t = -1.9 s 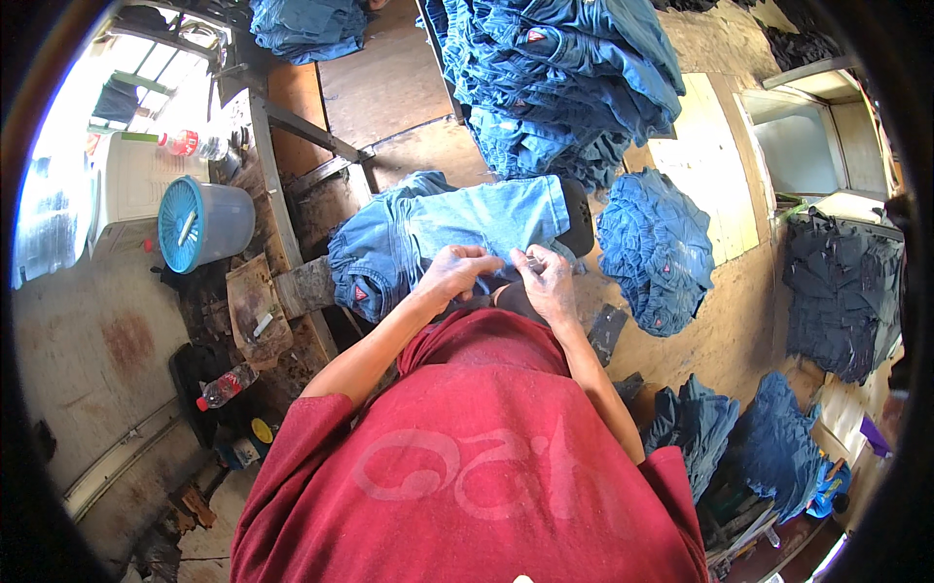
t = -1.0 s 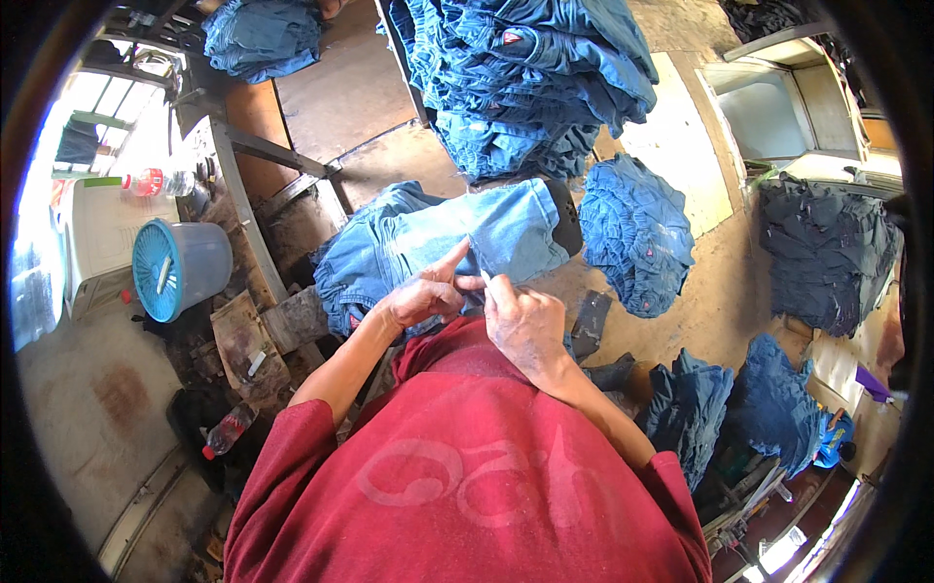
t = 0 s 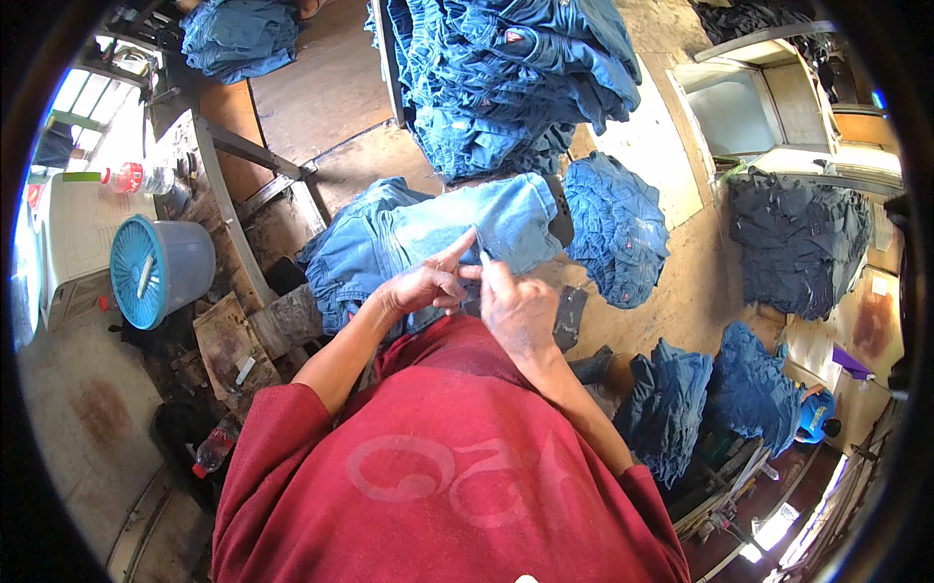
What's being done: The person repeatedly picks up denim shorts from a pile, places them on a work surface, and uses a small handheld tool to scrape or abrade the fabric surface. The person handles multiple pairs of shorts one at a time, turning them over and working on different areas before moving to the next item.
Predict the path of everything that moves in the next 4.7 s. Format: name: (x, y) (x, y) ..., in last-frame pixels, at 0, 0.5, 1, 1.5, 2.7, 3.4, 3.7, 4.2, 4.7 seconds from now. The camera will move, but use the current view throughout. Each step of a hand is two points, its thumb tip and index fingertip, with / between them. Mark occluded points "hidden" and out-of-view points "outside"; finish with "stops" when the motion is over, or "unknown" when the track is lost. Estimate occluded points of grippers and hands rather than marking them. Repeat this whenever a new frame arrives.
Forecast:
blue denim pants: (423, 245) (424, 246) (421, 241) (418, 243) (439, 244) (697, 212) (745, 81) (614, 39) (614, 39)
small white scraping tool: (485, 258) (483, 267) (500, 237) (506, 241) (585, 231) (809, 289) (829, 239) (625, 207) (641, 199)
left hand: (454, 296)/(471, 232) (453, 300)/(470, 224) (461, 297)/(464, 227) (466, 302)/(467, 236) (368, 258)/(351, 247) (704, 124)/(677, 117) outside (459, 0)/outside (634, 122)/(626, 124)
right hand: (484, 279)/(482, 267) (484, 283)/(484, 270) (509, 239)/(514, 241) (514, 225)/(528, 234) (580, 224)/(582, 240) (812, 275)/(804, 275) (837, 237)/(827, 241) (606, 214)/(620, 207) (628, 209)/(639, 201)

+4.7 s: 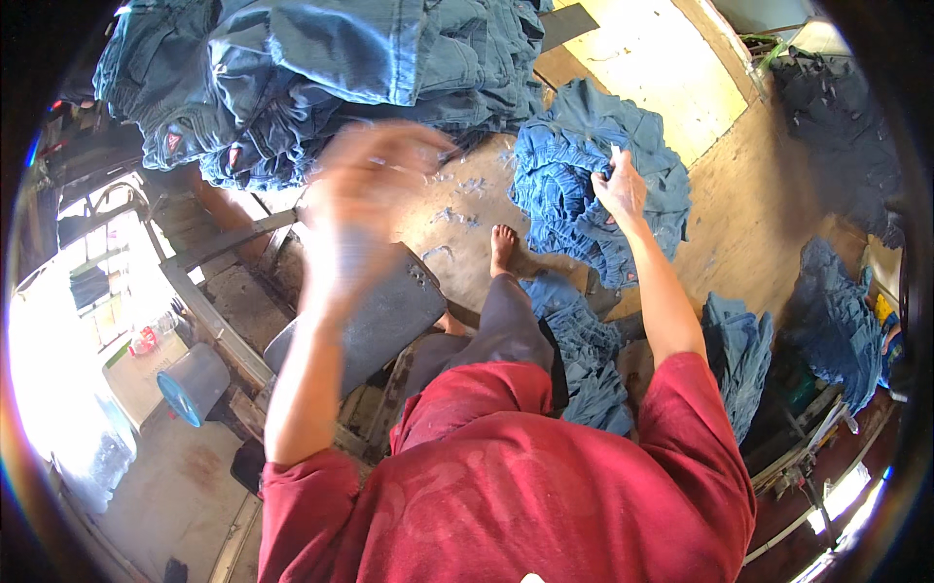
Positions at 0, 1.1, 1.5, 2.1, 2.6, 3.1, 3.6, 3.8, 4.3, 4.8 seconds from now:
blue denim pants: (598, 182) (361, 307) (311, 360) (335, 335) (360, 324) (358, 318) (364, 318) (367, 313) (372, 314) (363, 309)
small white scraping tool: (616, 153) (354, 414) (392, 273) (438, 255) (479, 241) (494, 244) (504, 236) (504, 232) (517, 240) (340, 317)
left hand: (406, 155)/(419, 147) (291, 344)/(310, 334) (274, 378)/(248, 373) (344, 356)/(295, 328) (342, 302)/(342, 267) (337, 290)/(345, 279) (339, 288)/(344, 274) (356, 264)/(346, 265) (361, 249)/(355, 259) (357, 235)/(350, 252)
right hand: (598, 173)/(614, 156) (353, 434)/(356, 416) (369, 298)/(400, 289) (427, 258)/(436, 261) (453, 243)/(478, 245) (470, 238)/(486, 254) (479, 230)/(492, 244) (479, 227)/(492, 243) (493, 238)/(511, 238) (345, 327)/(338, 316)

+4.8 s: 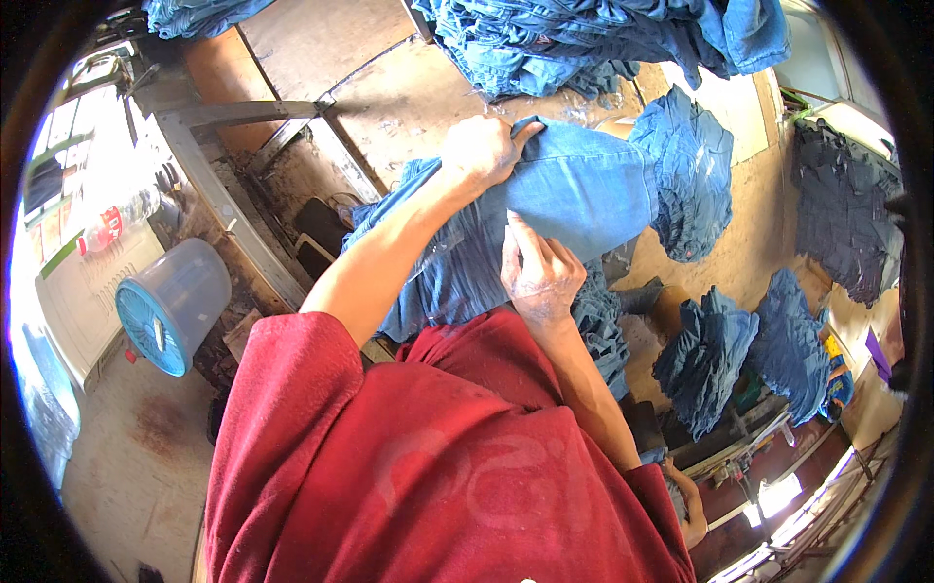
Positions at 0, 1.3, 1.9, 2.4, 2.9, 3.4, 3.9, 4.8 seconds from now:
small white scraping tool: (512, 219) (517, 234) (520, 231) (522, 232) (527, 237) (527, 228) (529, 231) (580, 248)
left hand: (545, 129)/(495, 147) (540, 128)/(498, 151) (541, 129)/(502, 154) (539, 128)/(498, 150) (545, 127)/(498, 149) (540, 128)/(499, 150) (540, 128)/(499, 150) (510, 132)/(472, 109)
right hand: (513, 232)/(515, 216) (519, 251)/(518, 230) (520, 248)/(519, 232) (525, 249)/(524, 236) (529, 244)/(526, 236) (529, 237)/(528, 230) (530, 239)/(529, 233) (555, 246)/(579, 227)

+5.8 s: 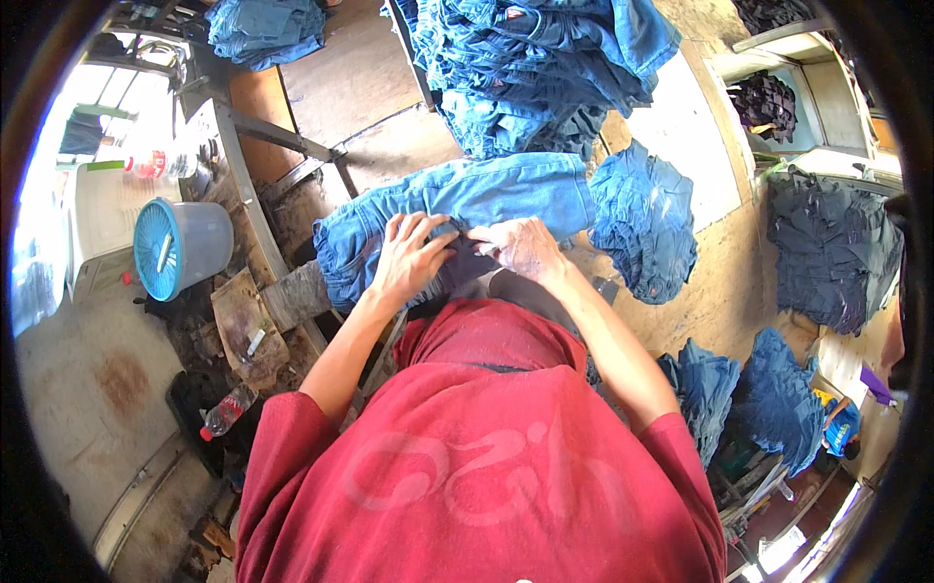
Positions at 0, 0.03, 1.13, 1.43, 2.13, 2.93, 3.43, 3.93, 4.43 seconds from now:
small white scraping tool: (485, 245) (486, 247) (499, 239) (511, 241) (511, 245) stops
left hand: (445, 250)/(445, 240) (446, 251)/(446, 241) (467, 245)/(468, 252) (457, 255)/(457, 262) (463, 250)/(465, 259) stops
right hand: (481, 247)/(473, 235) (481, 247)/(475, 236) (483, 231)/(502, 250) (493, 232)/(508, 249) (492, 240)/(506, 253) stops

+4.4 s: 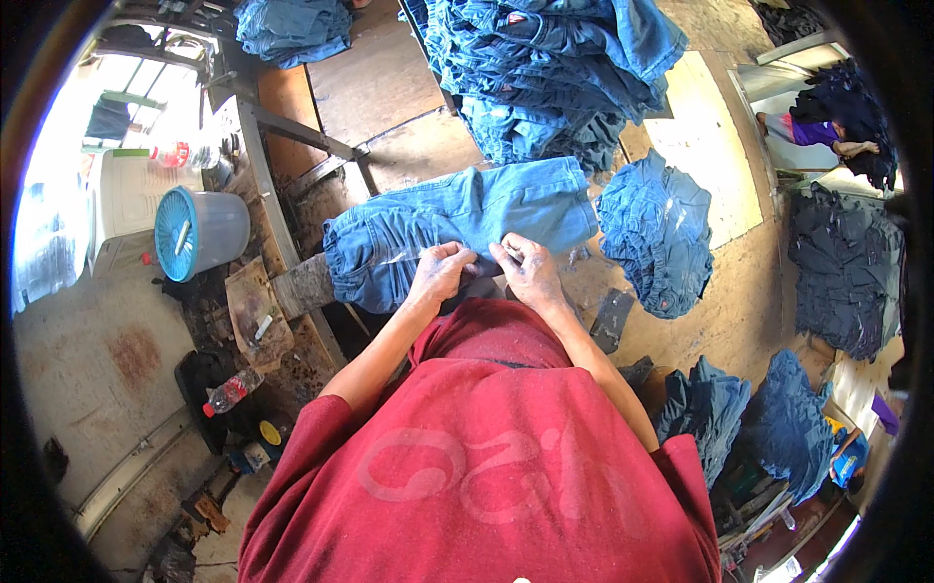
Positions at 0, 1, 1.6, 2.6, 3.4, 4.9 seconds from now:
small white scraping tool: (512, 252) (513, 254) (515, 256) (482, 261) (492, 261) (479, 266)
left hand: (469, 254)/(467, 264) (466, 254)/(467, 265) (455, 270)/(454, 277) (446, 301)/(469, 240) (466, 291)/(471, 243) (457, 304)/(477, 250)
right hand: (495, 243)/(510, 258) (491, 248)/(509, 263) (492, 248)/(510, 264) (475, 279)/(478, 273) (498, 266)/(506, 265) (480, 283)/(481, 278)

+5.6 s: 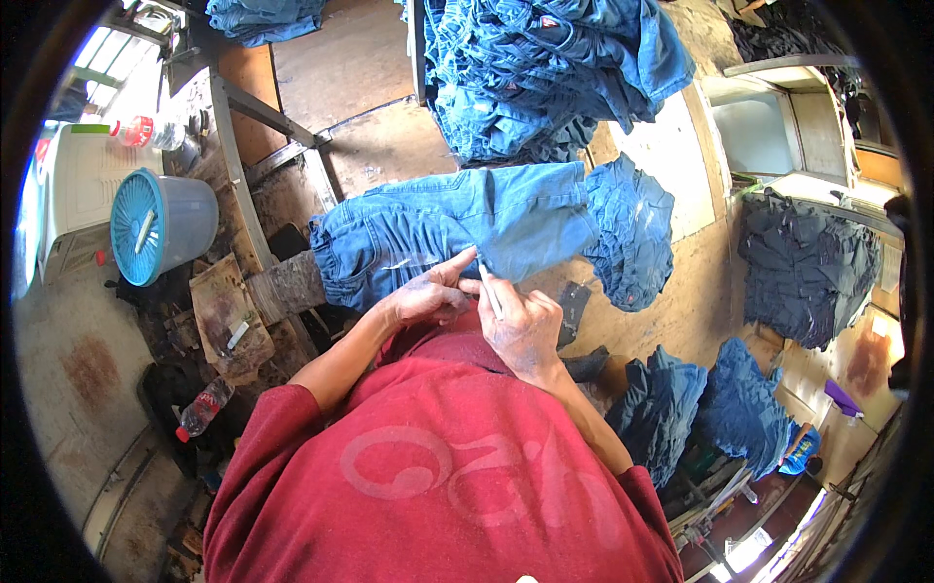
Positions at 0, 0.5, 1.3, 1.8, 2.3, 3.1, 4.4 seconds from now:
blue denim pants: (450, 229) (452, 229) (472, 225) (460, 226) stops
small white scraping tool: (486, 277) (505, 278) (614, 223) (541, 228) (517, 241) (507, 247) (513, 247)
left hand: (460, 308)/(476, 247) (461, 301)/(470, 245) (339, 226)/(308, 218) (485, 255)/(475, 244) (485, 257)/(481, 252) (485, 249)/(486, 253) (483, 245)/(484, 255)
right hand: (491, 284)/(495, 279) (524, 287)/(527, 276) (604, 213)/(600, 223) (528, 230)/(529, 229) (504, 247)/(501, 245) (496, 249)/(494, 249) (499, 248)/(496, 252)

